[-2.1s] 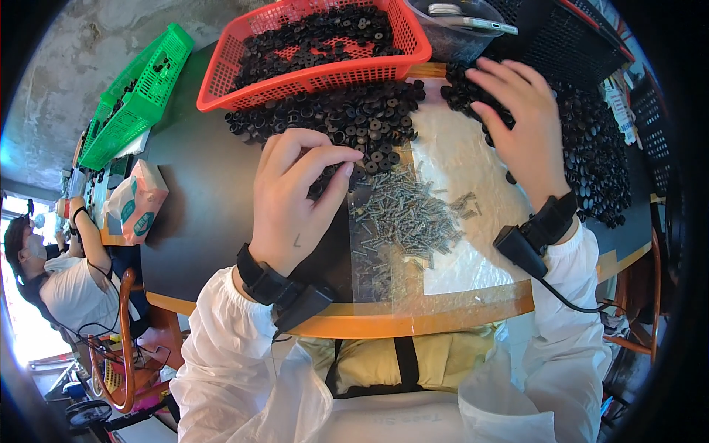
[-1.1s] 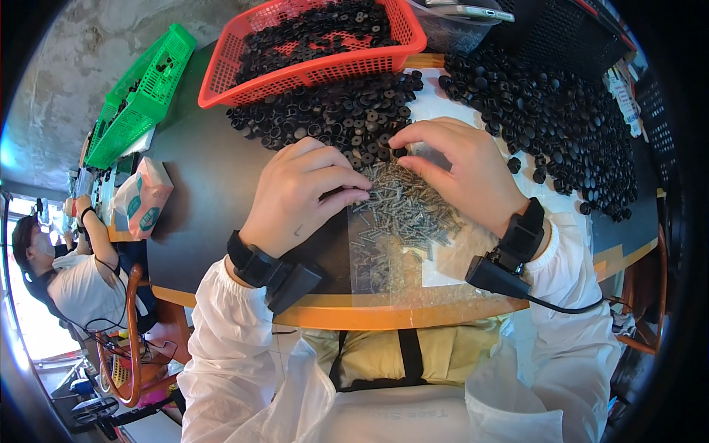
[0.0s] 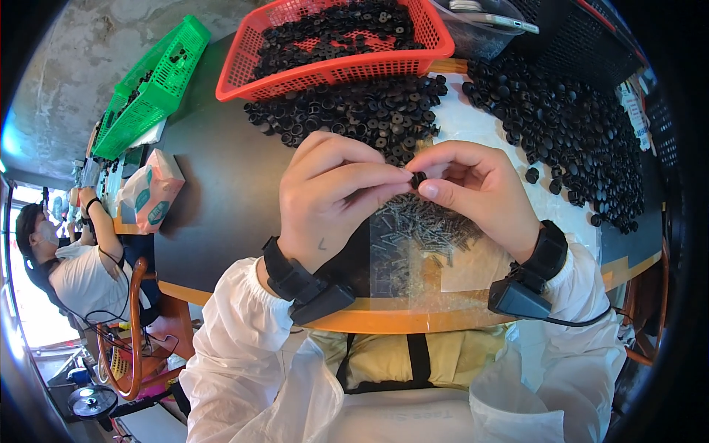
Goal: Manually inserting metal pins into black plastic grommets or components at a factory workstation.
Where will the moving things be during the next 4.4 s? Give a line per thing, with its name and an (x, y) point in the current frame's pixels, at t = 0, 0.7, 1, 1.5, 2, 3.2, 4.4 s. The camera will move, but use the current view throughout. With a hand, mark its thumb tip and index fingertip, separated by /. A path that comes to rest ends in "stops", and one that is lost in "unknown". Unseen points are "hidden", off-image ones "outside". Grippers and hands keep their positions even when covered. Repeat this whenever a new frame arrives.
black plastic cap: (418, 179) (438, 144) (432, 151) (407, 193) (403, 198) (412, 211) (424, 234)
metal pin: (409, 181) (427, 143) (422, 150) (397, 191) hidden hidden hidden
black plastic grommet: hidden hidden (349, 151) (383, 196) (390, 199) (399, 212) (410, 233)
left hand: (393, 191)/(397, 172) (350, 171)/(338, 156) (354, 164)/(347, 148) (406, 232)/(380, 180) (408, 231)/(385, 181) (418, 245)/(406, 191) (412, 239)/(424, 213)
right hand: (421, 186)/(413, 172) (449, 142)/(431, 141) (438, 160)/(430, 146) (413, 205)/(408, 182) (407, 212)/(405, 188) (410, 225)/(415, 197) (423, 263)/(404, 222)

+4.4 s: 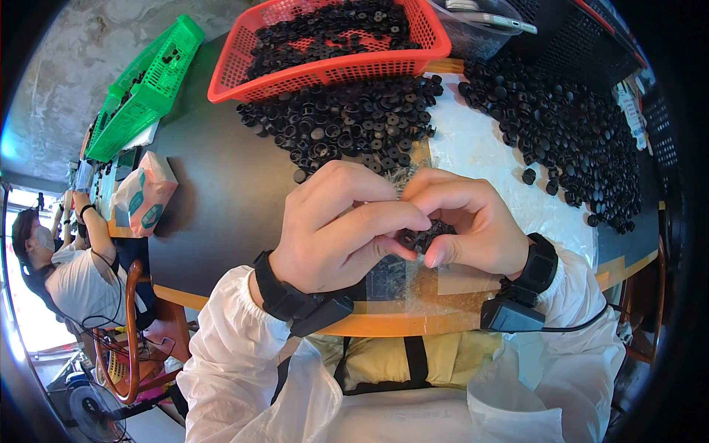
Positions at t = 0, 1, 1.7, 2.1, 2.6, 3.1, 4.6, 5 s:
black plastic cap: (421, 238) (419, 218) (419, 207) (422, 209) (420, 218) (415, 250) hidden hidden
black plastic grommet: (407, 237) (405, 222) (404, 211) (405, 210) (406, 221) hidden hidden hidden
black plastic cap: hidden hidden hidden hidden hidden hidden (453, 124) (438, 156)
left hand: (408, 243)/(420, 217) (404, 230)/(403, 201) (397, 227)/(399, 190) (397, 224)/(400, 189) (400, 227)/(412, 201) (402, 237)/(415, 234) (395, 230)/(401, 212) (392, 219)/(395, 205)
right hand: (420, 268)/(400, 226) (423, 230)/(403, 197) (420, 224)/(418, 194) (422, 225)/(421, 196) (422, 228)/(416, 191) (415, 249)/(402, 233) (457, 135)/(450, 119) (440, 169)/(433, 143)

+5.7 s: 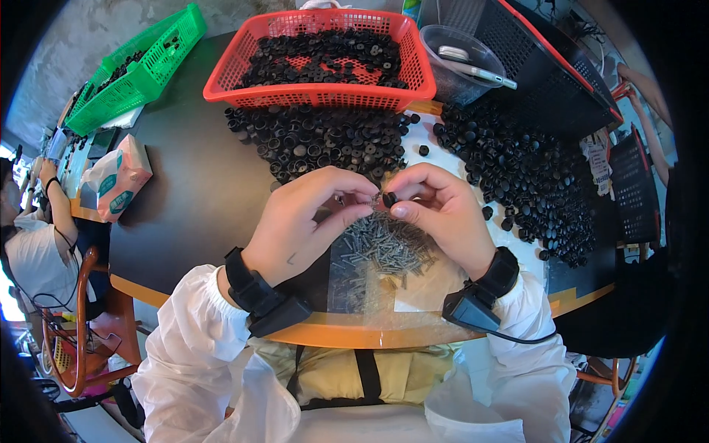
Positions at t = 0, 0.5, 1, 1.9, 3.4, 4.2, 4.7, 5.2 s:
black plastic cap: (389, 199) (384, 207) (365, 219) (404, 172) (383, 206) (380, 204) (382, 213) (385, 218)
metal pin: (376, 199) (375, 204) (359, 215) (394, 172) hidden hidden hidden hidden
left hand: (363, 210)/(366, 195) (361, 216)/(364, 185) (353, 226)/(353, 191) (330, 193)/(337, 173) (372, 226)/(372, 188) (367, 224)/(367, 186) (374, 233)/(373, 192) (377, 239)/(368, 197)
right hand: (392, 211)/(388, 189) (385, 219)/(385, 198) (374, 231)/(371, 209) (405, 185)/(403, 163) (384, 217)/(384, 197) (382, 217)/(381, 196) (381, 227)/(383, 203) (386, 230)/(382, 202)

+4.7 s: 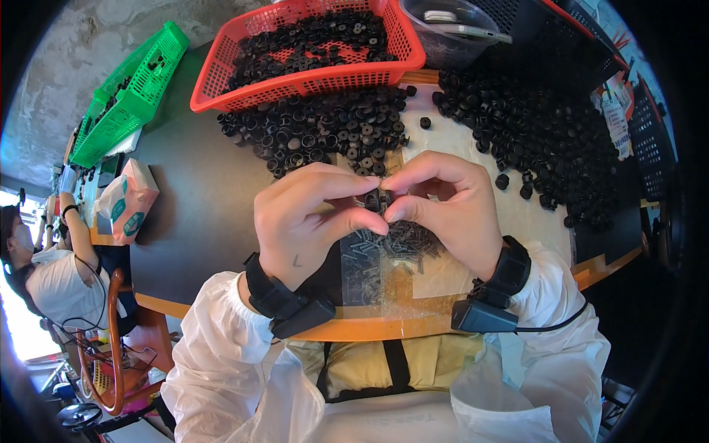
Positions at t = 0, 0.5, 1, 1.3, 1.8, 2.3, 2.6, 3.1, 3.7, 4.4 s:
black plastic cap: (384, 199) (386, 204) (389, 213) (393, 228) (408, 163) hidden hidden hidden hidden hidden
black plastic grommet: (372, 200) (372, 204) (375, 210) (383, 230) (401, 165) hidden hidden hidden hidden hidden
black plastic cap: (425, 122) (425, 122) (425, 122) (425, 122) (425, 122) (429, 128) (431, 131) (407, 167) (388, 200) (387, 209)
left hand: (379, 221)/(369, 178) (382, 227)/(365, 184) (384, 243)/(374, 188) (390, 262)/(387, 208) (380, 222)/(379, 169) (340, 218)/(335, 208) (342, 231)/(342, 213) (338, 220)/(343, 210) (360, 212)/(363, 201) (369, 212)/(355, 164)
right hand: (385, 214)/(384, 188) (389, 217)/(380, 188) (383, 215)/(369, 176) (390, 233)/(369, 216) (416, 177)/(407, 151) (437, 132)/(428, 118) (438, 140)/(432, 127) (407, 180)/(410, 159) (391, 221)/(390, 190) (395, 220)/(392, 199)

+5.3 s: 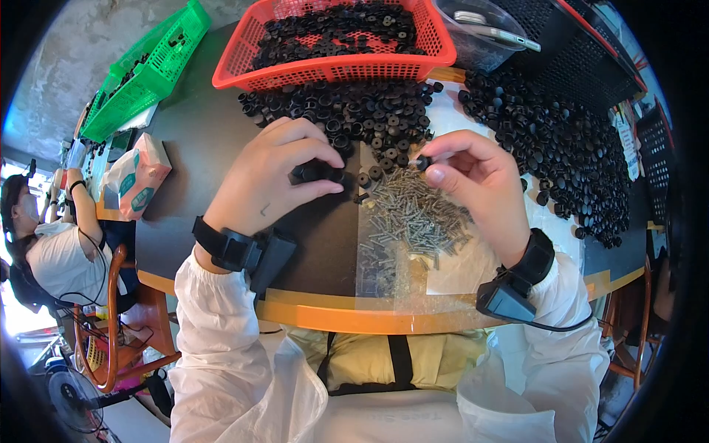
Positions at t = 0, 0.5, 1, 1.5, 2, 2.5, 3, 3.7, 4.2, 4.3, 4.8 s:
black plastic cap: (423, 163) (403, 186) (404, 187) (404, 190) (408, 191) (409, 186) (409, 191) (414, 202) (417, 204) (415, 203) (413, 210)
black plastic grommet: (336, 175) (387, 187) (388, 187) (390, 191) (393, 191) (393, 188) (393, 191) (398, 201) (401, 200) (401, 199) (400, 208)
left hand: (329, 189)/(334, 160) (379, 201)/(381, 170) (382, 208)/(380, 171) (384, 212)/(380, 177) (387, 207)/(387, 174) (387, 208)/(383, 170) (387, 211)/(382, 174) (393, 217)/(394, 180) (398, 227)/(394, 183) (398, 224)/(395, 183) (397, 230)/(401, 187)
right hand: (429, 174)/(426, 148) (405, 202)/(404, 179) (409, 206)/(407, 180) (406, 202)/(405, 183) (411, 205)/(406, 180) (416, 199)/(411, 173) (413, 204)/(413, 180) (408, 215)/(419, 195) (410, 216)/(417, 204) (408, 215)/(415, 203) (406, 226)/(383, 189)

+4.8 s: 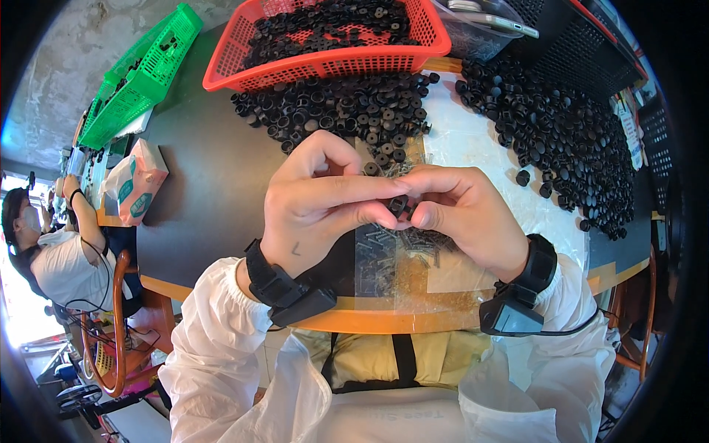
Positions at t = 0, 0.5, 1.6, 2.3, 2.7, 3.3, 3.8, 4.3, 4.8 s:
black plastic grommet: (398, 205) (402, 223) hidden hidden hidden hidden hidden hidden hidden
black plastic cap: hidden hidden (431, 130) (423, 145) (420, 150) (405, 172) (399, 180) (428, 138) (410, 151)
metal pin: hidden hidden hidden hidden hidden (393, 176) (391, 181) (420, 136) (400, 152)
left hand: (394, 227)/(398, 183) (391, 225)/(412, 202) (354, 201)/(351, 188) (368, 204)/(366, 195) (365, 202)/(366, 191) (374, 187)/(377, 173) (378, 189)/(379, 175) (331, 154)/(311, 133) (359, 159)/(363, 133)
right hand: (404, 224)/(380, 186) (409, 229)/(392, 205) (437, 141)/(438, 125) (432, 155)/(428, 135) (430, 162)/(426, 140) (413, 186)/(402, 162) (409, 193)/(401, 169) (435, 153)/(424, 127) (414, 166)/(411, 141)

